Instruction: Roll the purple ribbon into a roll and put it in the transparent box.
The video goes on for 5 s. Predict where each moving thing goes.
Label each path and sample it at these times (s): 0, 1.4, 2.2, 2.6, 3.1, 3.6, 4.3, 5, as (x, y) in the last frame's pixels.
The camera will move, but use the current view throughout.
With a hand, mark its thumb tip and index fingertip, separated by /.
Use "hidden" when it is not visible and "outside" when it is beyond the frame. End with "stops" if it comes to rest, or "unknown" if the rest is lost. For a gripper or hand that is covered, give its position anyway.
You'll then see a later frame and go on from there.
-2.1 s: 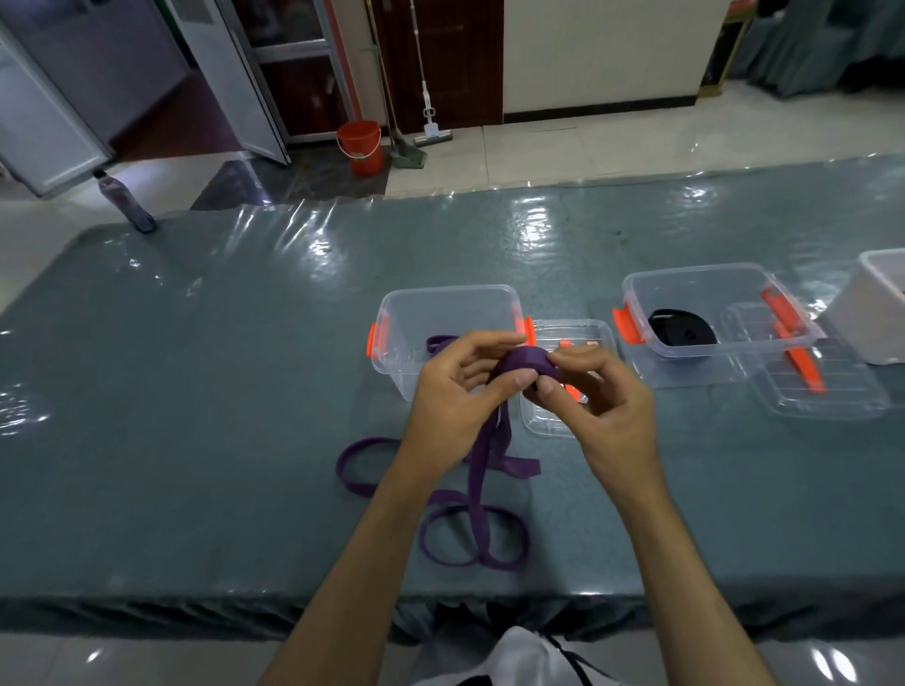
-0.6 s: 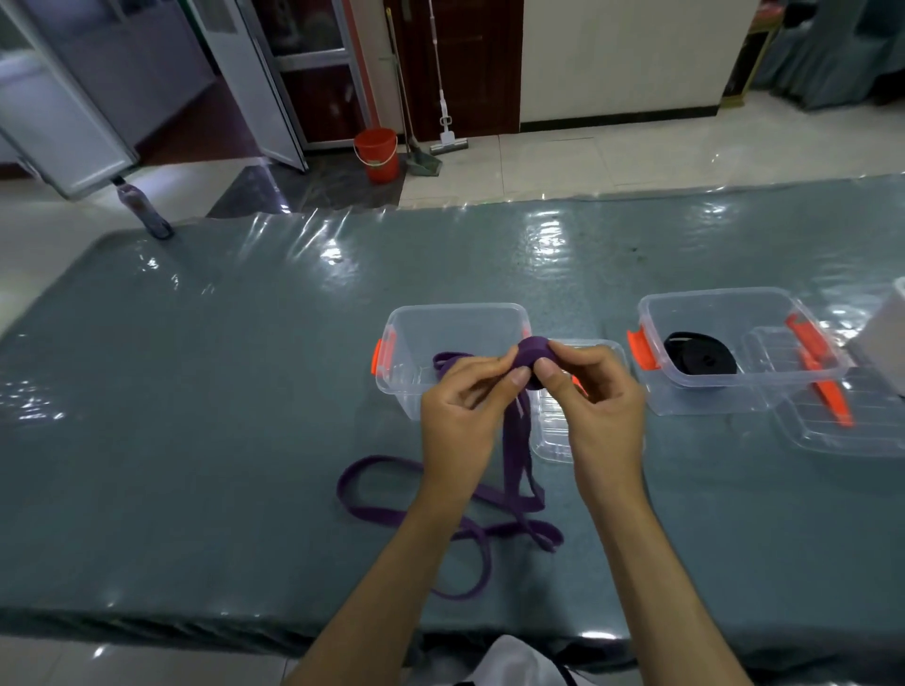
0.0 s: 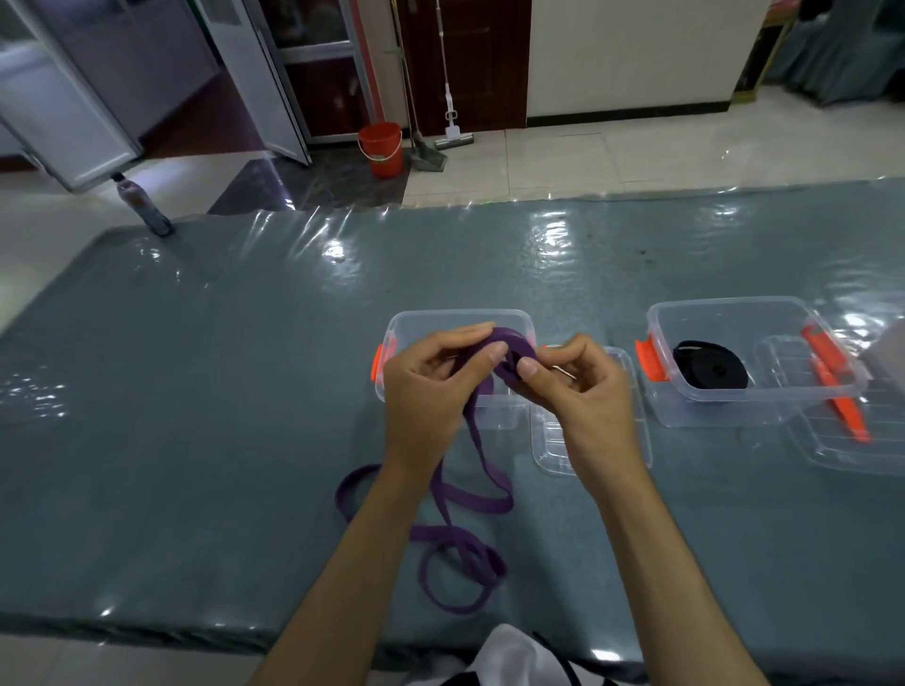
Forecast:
purple ribbon: (509, 355) (521, 334) (531, 367) (519, 375) (517, 377) (505, 381) (488, 383) (495, 420)
left hand: (493, 350)/(485, 328) (502, 341)/(501, 311) (517, 366)/(515, 334) (506, 372)/(505, 334) (505, 367)/(500, 337) (486, 379)/(475, 349) (470, 367)/(471, 352) (488, 415)/(466, 382)
right hand: (520, 360)/(542, 363) (530, 334)/(539, 323) (533, 367)/(555, 354) (523, 378)/(535, 355) (526, 370)/(534, 350) (519, 371)/(530, 348) (497, 381)/(506, 345) (504, 410)/(515, 375)

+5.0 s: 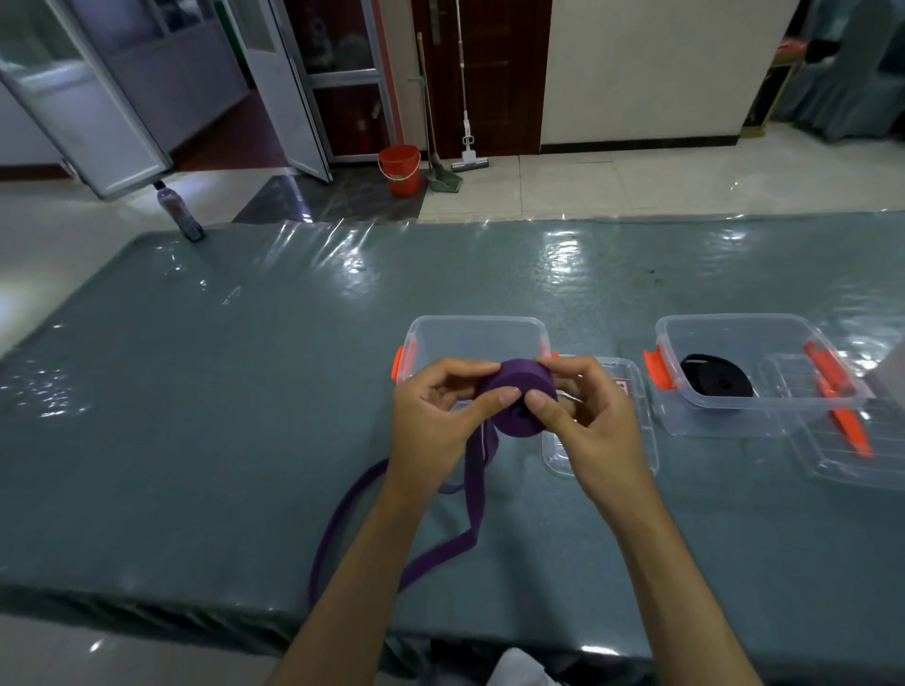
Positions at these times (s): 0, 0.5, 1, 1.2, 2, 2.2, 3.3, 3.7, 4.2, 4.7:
purple ribbon: (520, 396) (569, 403) (575, 402) (568, 404) (540, 384) (541, 362) (543, 339) (538, 330) (518, 306) (522, 327)
left hand: (515, 390)/(496, 360) (547, 400)/(541, 372) (547, 403)/(557, 369) (544, 386)/(547, 366) (522, 380)/(520, 354) (520, 361)/(524, 329) (519, 335)/(514, 309) (509, 323)/(506, 297) (491, 292)/(484, 262) (497, 317)/(494, 281)
right hand: (528, 389)/(539, 359) (567, 407)/(585, 362) (585, 399)/(601, 373) (571, 399)/(592, 362) (539, 376)/(554, 342) (545, 357)/(567, 344) (553, 342)/(565, 313) (555, 328)/(563, 287) (531, 292)/(562, 272) (532, 305)/(550, 261)

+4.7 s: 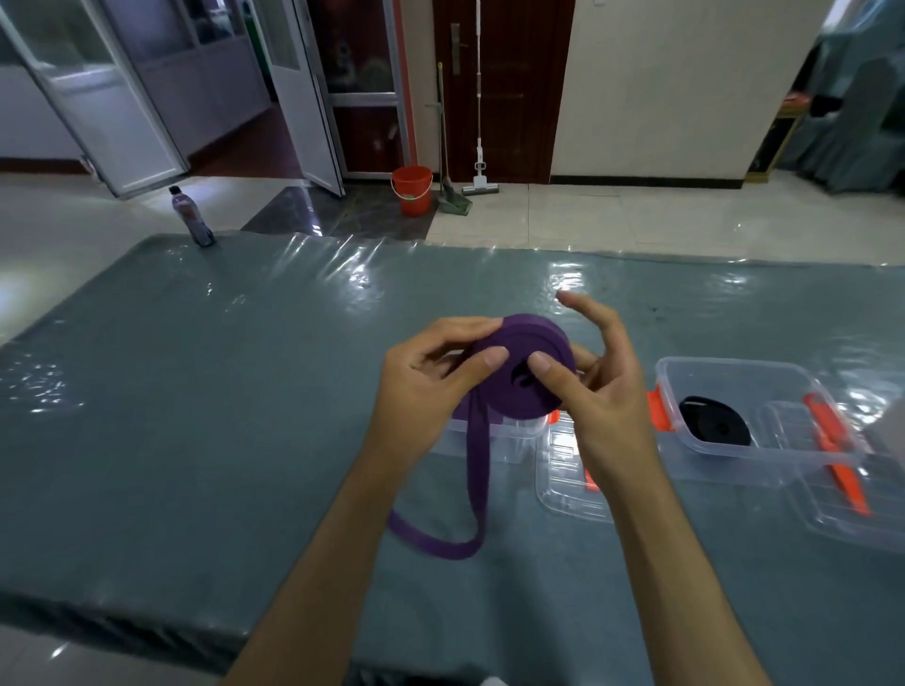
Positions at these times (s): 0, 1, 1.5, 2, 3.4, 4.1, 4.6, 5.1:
purple ribbon: (523, 368) (515, 399) (511, 408) (523, 410) (535, 424) (540, 386) (551, 393) (578, 385)
left hand: (499, 355)/(498, 320) (495, 392)/(485, 352) (487, 385)/(476, 357) (487, 397)/(488, 364) (519, 407)/(516, 373) (523, 376)/(516, 331) (535, 382)/(527, 332) (475, 430)/(468, 403)
right hand: (535, 348)/(555, 304) (548, 388)/(559, 372) (533, 394)/(561, 379) (546, 407)/(556, 364) (549, 411)/(561, 377) (566, 371)/(566, 356) (551, 386)/(569, 348) (587, 373)/(600, 334)

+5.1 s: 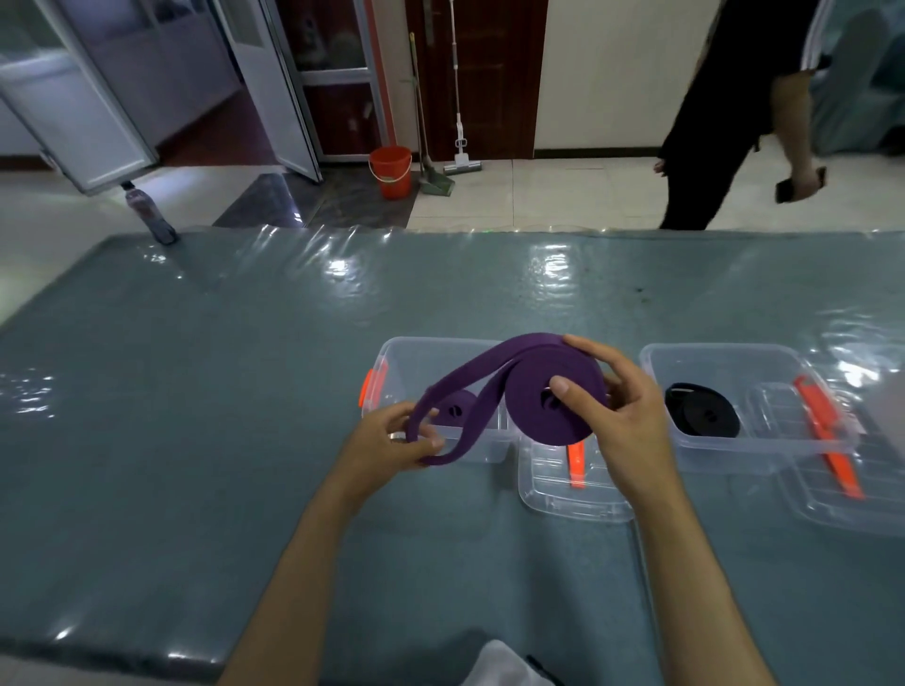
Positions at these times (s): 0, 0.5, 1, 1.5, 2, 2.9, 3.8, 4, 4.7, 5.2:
purple ribbon: (549, 392) (573, 415) (540, 449) (512, 463) (504, 441) (507, 464) (497, 437) (494, 420) (458, 390) (452, 403)
left hand: (443, 442)/(435, 412) (385, 386)/(408, 378) (464, 416)/(453, 372) (487, 444)/(486, 415) (484, 418)/(470, 393) (472, 426)/(463, 401) (455, 436)/(439, 425) (457, 430)/(446, 427) (437, 384)/(431, 369) (432, 403)/(432, 391)
right hand: (556, 382)/(568, 337) (575, 400)/(593, 365) (537, 442)/(541, 398) (508, 447)/(505, 404) (518, 421)/(552, 406) (514, 458)/(537, 409) (504, 434)/(535, 400) (501, 421)/(530, 395) (472, 395)/(478, 387) (459, 405)/(464, 408)

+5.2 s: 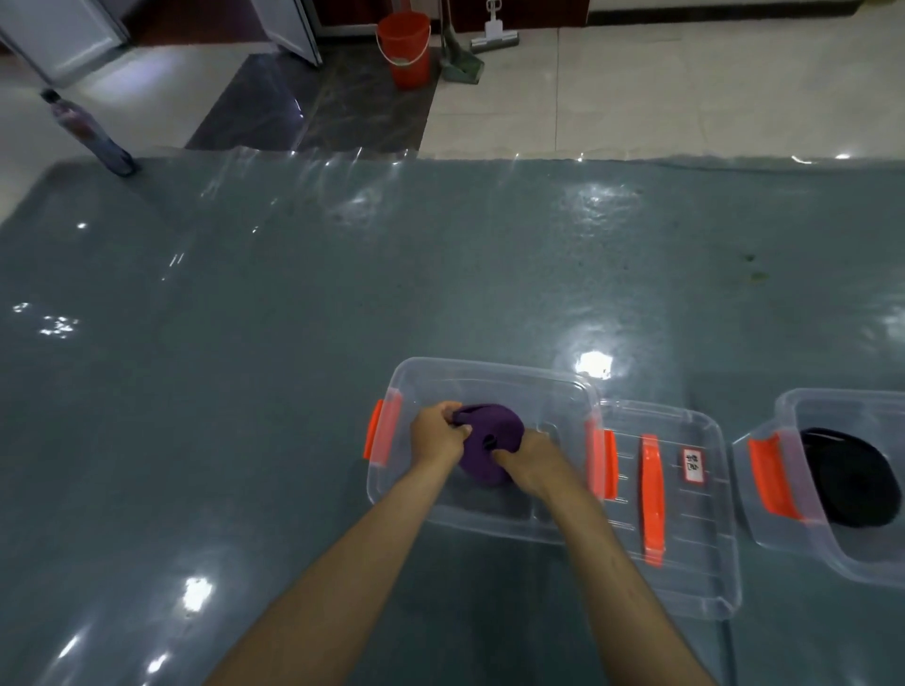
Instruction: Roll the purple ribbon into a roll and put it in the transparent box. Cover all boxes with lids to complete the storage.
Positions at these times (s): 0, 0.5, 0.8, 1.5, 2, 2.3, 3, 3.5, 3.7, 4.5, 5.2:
clear lid with orange handle: (655, 502) (655, 502) (653, 501) (691, 625) (637, 516) (521, 438) (489, 436) (490, 437) (480, 431) stops
left hand: (462, 436)/(462, 414) (471, 461)/(464, 440) (461, 557)/(457, 507) (438, 582)/(448, 506) (439, 544)/(443, 512) (396, 442)/(395, 424) (391, 431)/(383, 422) (386, 443)/(388, 427) (387, 524)/(386, 497) (635, 676)/(637, 640) (865, 645)/outside
right hand: (500, 454)/(506, 449) (631, 461)/(625, 445) (635, 502)/(648, 483) (682, 640)/(694, 628) (636, 542)/(642, 495) (518, 459)/(505, 422) (577, 471)/(601, 451) (583, 477)/(593, 436) (610, 532)/(617, 506) outside outside

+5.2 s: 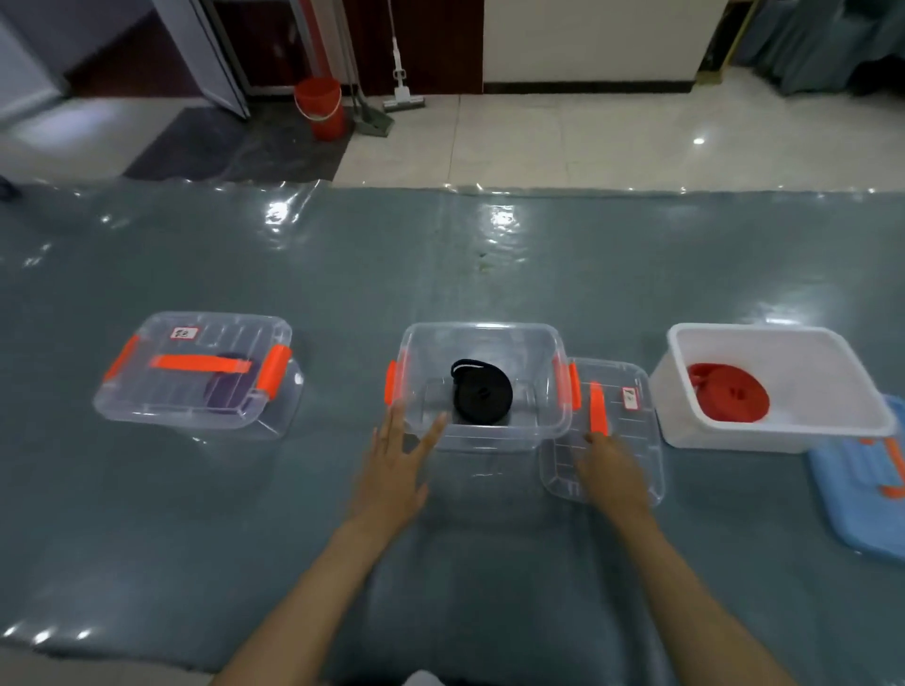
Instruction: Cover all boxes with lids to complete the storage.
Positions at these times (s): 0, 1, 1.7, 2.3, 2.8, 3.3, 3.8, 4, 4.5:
clear lid with orange handle: (600, 429) (638, 518) (524, 402) (483, 380) stops
blue lid with orange handle: (870, 481) (870, 481) (870, 481) (870, 481) (870, 481) (870, 481) (870, 481) (870, 481) (904, 465)
left hand: (421, 479)/(431, 409) (413, 474)/(434, 411) (412, 412)/(404, 379) (416, 375)/(396, 368) (404, 375)/(402, 349) (475, 468)/(482, 453) (661, 459)/(667, 437) (704, 463)/(735, 415) (701, 481)/(738, 427)
right hand: (587, 456)/(588, 440) (632, 531)/(648, 522) (537, 416)/(532, 389) (543, 376)/(568, 354) (559, 380)/(564, 361) (633, 504)/(637, 500) (836, 516)/(837, 519) outside outside

